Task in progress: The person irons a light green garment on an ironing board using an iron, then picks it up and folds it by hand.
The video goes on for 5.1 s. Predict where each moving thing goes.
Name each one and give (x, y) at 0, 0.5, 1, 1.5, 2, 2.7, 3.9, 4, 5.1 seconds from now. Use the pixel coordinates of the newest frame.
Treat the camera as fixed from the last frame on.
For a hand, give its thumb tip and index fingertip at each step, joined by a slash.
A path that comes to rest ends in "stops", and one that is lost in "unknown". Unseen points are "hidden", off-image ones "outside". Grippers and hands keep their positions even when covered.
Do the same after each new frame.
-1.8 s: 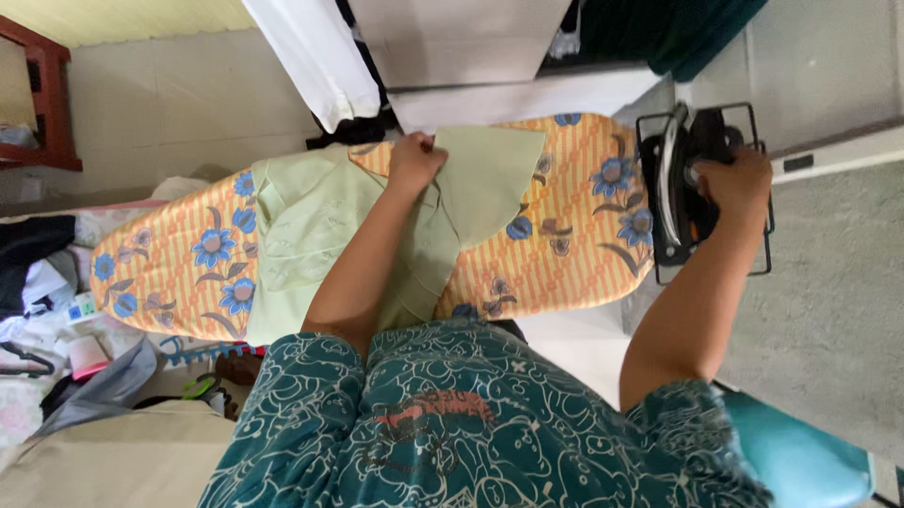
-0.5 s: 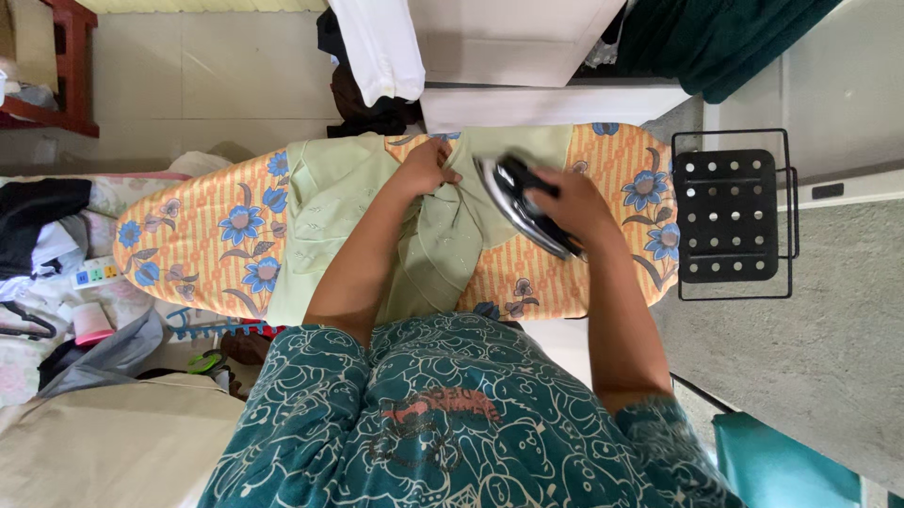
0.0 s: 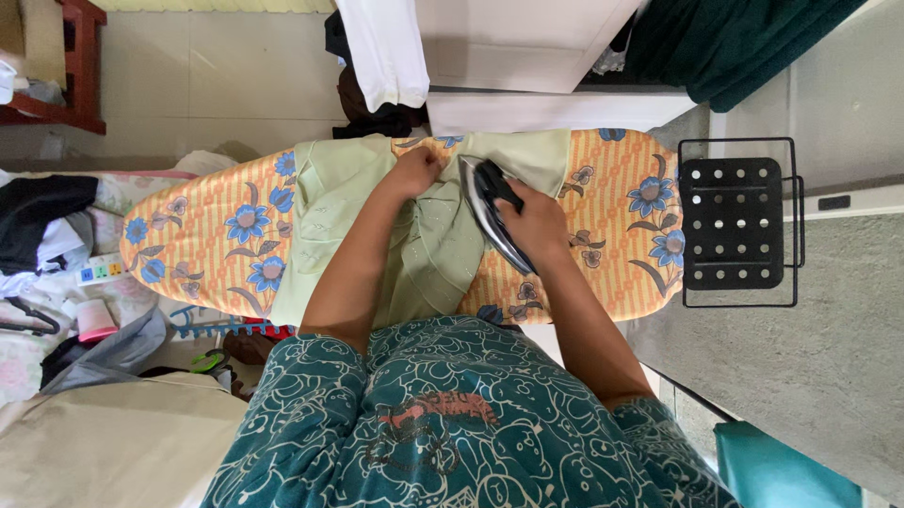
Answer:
black and silver iron: (497, 212) (577, 223) (609, 220) (562, 192) (613, 199) (643, 219) (442, 212) (438, 217) (351, 195)
light green blouse: (421, 226) (429, 225) (425, 226) (424, 232) (422, 213) (481, 227) (457, 249) (457, 252) (428, 251)
left hand: (441, 163)/(432, 165) (482, 175)/(453, 158) (463, 201)/(464, 184) (463, 177)/(453, 171) (528, 165)/(520, 150) (437, 159)/(417, 149) (274, 150)/(264, 146) (273, 143)/(264, 149) (271, 193)/(246, 189)
right hand: (499, 203)/(508, 180) (589, 213)/(606, 193) (621, 218)/(634, 190) (571, 188)/(566, 160) (618, 185)/(621, 168) (657, 217)/(667, 188) (441, 210)/(434, 184) (433, 212)/(424, 187) (337, 183)/(339, 161)

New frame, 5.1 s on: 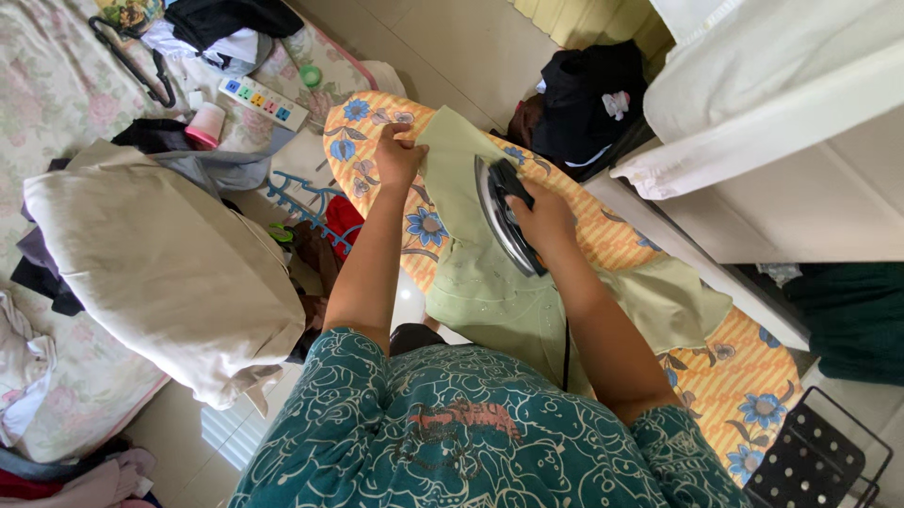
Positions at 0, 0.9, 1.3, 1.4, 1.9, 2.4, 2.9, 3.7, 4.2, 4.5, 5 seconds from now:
black and silver iron: (508, 213) (457, 164) (457, 199) (442, 201) (473, 228) (543, 248) (717, 415) (581, 366) (651, 445) (620, 424) (623, 439)
light green blouse: (511, 289) (505, 283) (506, 284) (505, 283) (512, 289) (518, 287) (526, 286) (516, 315) (508, 276) (501, 275) (509, 271)
left hand: (424, 148)/(406, 129) (421, 153)/(408, 139) (402, 142)/(401, 133) (393, 139)/(391, 130) (457, 249)/(443, 246) (467, 256)/(457, 238) (463, 238)/(457, 231) (458, 236)/(452, 231) (466, 222)/(444, 215) (468, 216)/(449, 210) (467, 219)/(458, 191)
right hand: (507, 197)/(520, 179) (483, 163)/(488, 146) (478, 206)/(474, 185) (460, 204)/(455, 179) (494, 220)/(488, 195) (532, 207)/(537, 184) (624, 289)/(629, 261) (528, 290)/(525, 263) (603, 334)/(614, 317) (592, 329)/(608, 313) (577, 344)/(591, 322)

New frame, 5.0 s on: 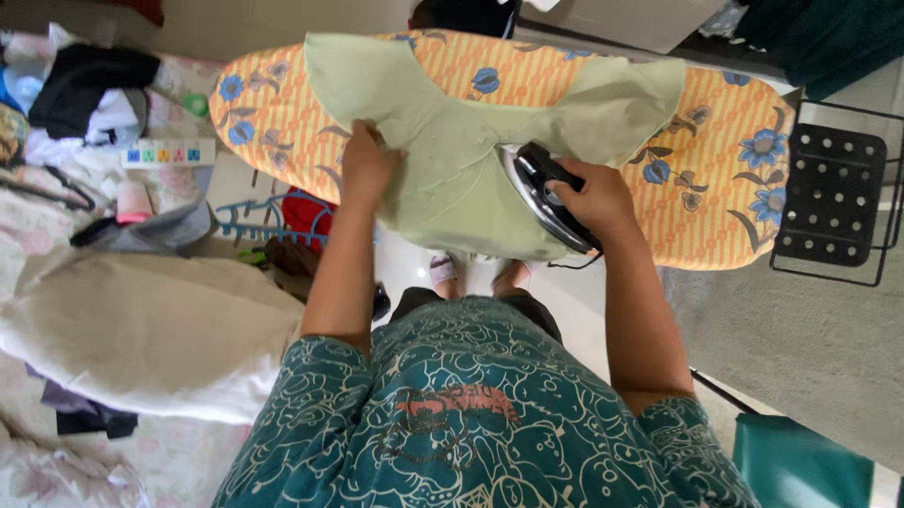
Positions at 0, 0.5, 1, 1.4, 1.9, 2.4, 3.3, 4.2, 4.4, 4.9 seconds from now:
black and silver iron: (548, 196) (678, 191) (858, 113) stops
light green blouse: (466, 169) (474, 150) (440, 153) (440, 143) (557, 166) (561, 215) (521, 146) (489, 160) (488, 165) (481, 162)
left hand: (399, 144)/(375, 123) (544, 131)/(525, 102) (555, 148)/(540, 113) (529, 111)/(530, 90) (527, 144)/(523, 130) (355, 166)/(351, 159) (402, 92)/(407, 85) (357, 83)/(328, 68) (497, 85)/(493, 62) (565, 68)/(548, 67)
right hand: (553, 190)/(557, 164) (656, 189)/(657, 165) (828, 102)/(846, 94) (828, 102)/(867, 81) (548, 129)/(543, 121) (742, 231)/(729, 216) (628, 134)/(623, 107) (610, 113)/(631, 96) (609, 106)/(633, 89) (616, 111)/(653, 82)

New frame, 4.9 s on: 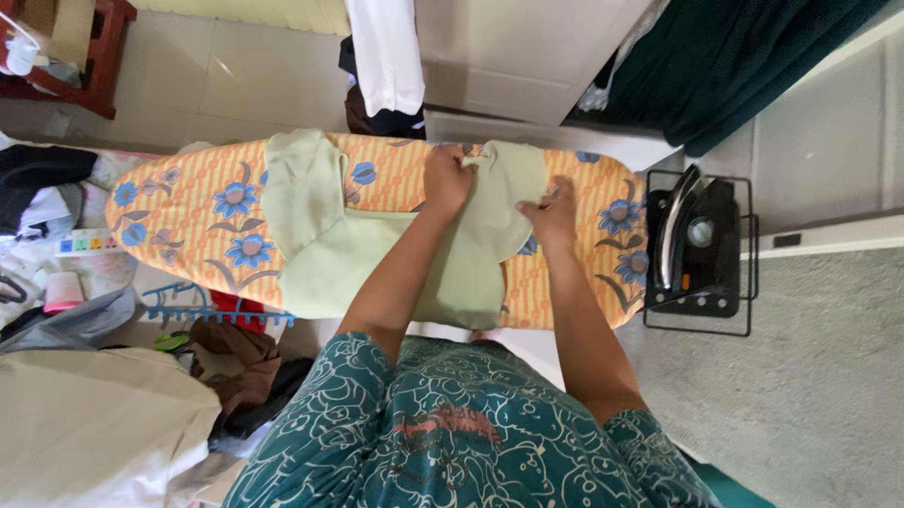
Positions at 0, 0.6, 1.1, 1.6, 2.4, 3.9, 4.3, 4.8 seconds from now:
black and silver iron: (689, 231) (689, 231) (681, 252) (523, 245) (521, 212) (412, 287) (436, 325) (381, 280)
light green blouse: (403, 254) (390, 258) (391, 259) (411, 261) (415, 266) (406, 269) (425, 257) (441, 260)
left hand: (473, 169)/(458, 169) (443, 178)/(428, 152) (432, 192)/(418, 163) (444, 208)/(427, 171) (452, 219)/(434, 195) (313, 209)/(261, 202) (307, 199)/(296, 197) (284, 168)/(258, 153)
right hand: (520, 206)/(550, 180) (699, 223)/(752, 202) (675, 241)/(700, 220) (526, 231)/(524, 206) (529, 186)/(533, 164) (426, 266)/(431, 236) (455, 317)/(445, 288) (397, 263)/(398, 231)

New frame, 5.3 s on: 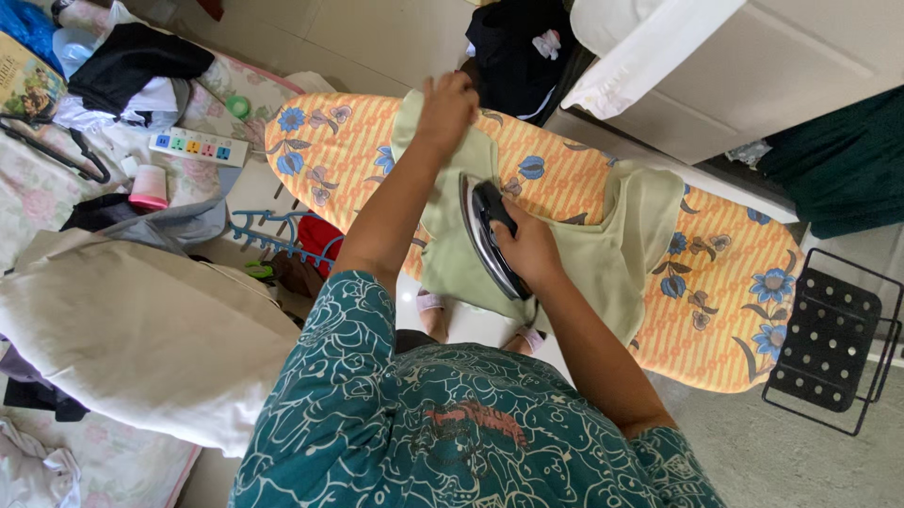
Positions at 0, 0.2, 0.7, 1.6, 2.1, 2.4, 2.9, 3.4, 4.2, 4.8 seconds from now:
black and silver iron: (493, 236) (477, 214) (408, 158) (391, 110) (426, 124) (455, 196) (451, 223) (525, 247) (586, 288) (776, 276)
light green blouse: (537, 247) (535, 252) (519, 249) (529, 239) (529, 239) (529, 239) (529, 239) (503, 229) (496, 217) (541, 222)
left hand: (472, 116)/(472, 112) (428, 100)/(412, 79) (371, 83)/(363, 75) (407, 180)/(406, 186) (408, 178)/(405, 186) (409, 175)/(409, 181) (407, 163)/(404, 171) (424, 226)/(413, 205) (434, 191)/(419, 187) (580, 179)/(569, 170)
right hand: (495, 225)/(507, 199) (480, 209)/(484, 180) (431, 157)/(442, 133) (407, 107)/(408, 88) (441, 110)/(450, 102) (479, 192)/(483, 183) (464, 218)/(467, 188) (525, 238)/(531, 211) (567, 272)/(569, 246) (751, 248)/(764, 238)

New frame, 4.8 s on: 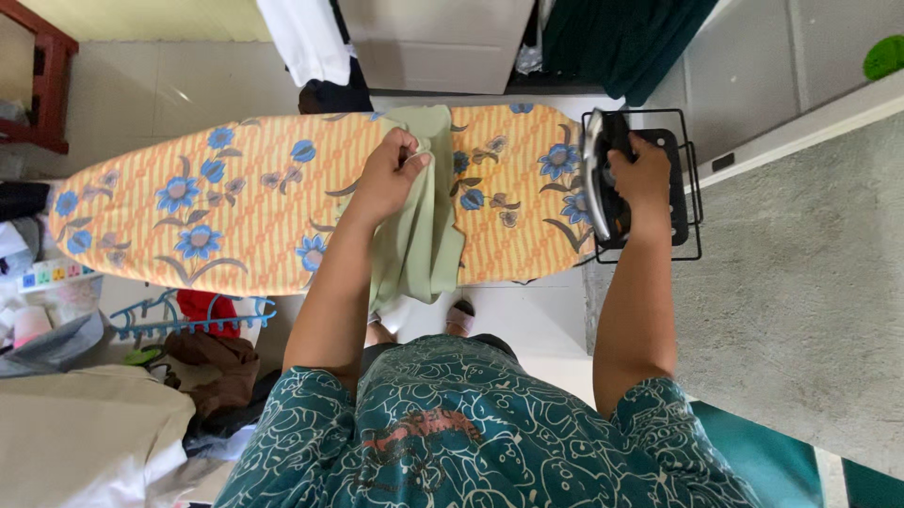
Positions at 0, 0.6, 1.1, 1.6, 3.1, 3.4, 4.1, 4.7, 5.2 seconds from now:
black and silver iron: (609, 175) (640, 167) stops
light green blouse: (417, 212) (395, 205) (357, 201) (384, 220) (335, 237) (263, 214) (267, 217) (122, 245) (101, 329)
left hand: (425, 158)/(411, 155) (356, 144)/(340, 143) (173, 176)/(159, 177) (368, 161)/(364, 147) (353, 218)/(343, 195) (236, 202)/(215, 189) (149, 202)/(151, 189) (13, 265)/(27, 248) (10, 278)/(33, 260)
right hand: (611, 151)/(620, 136) (540, 158)/(552, 165) (469, 157)/(485, 160) (452, 158)/(449, 134) (229, 191)/(191, 156) (367, 230)/(339, 179) (209, 72)/(219, 67) (240, 97)/(228, 78) (191, 331)/(202, 328)

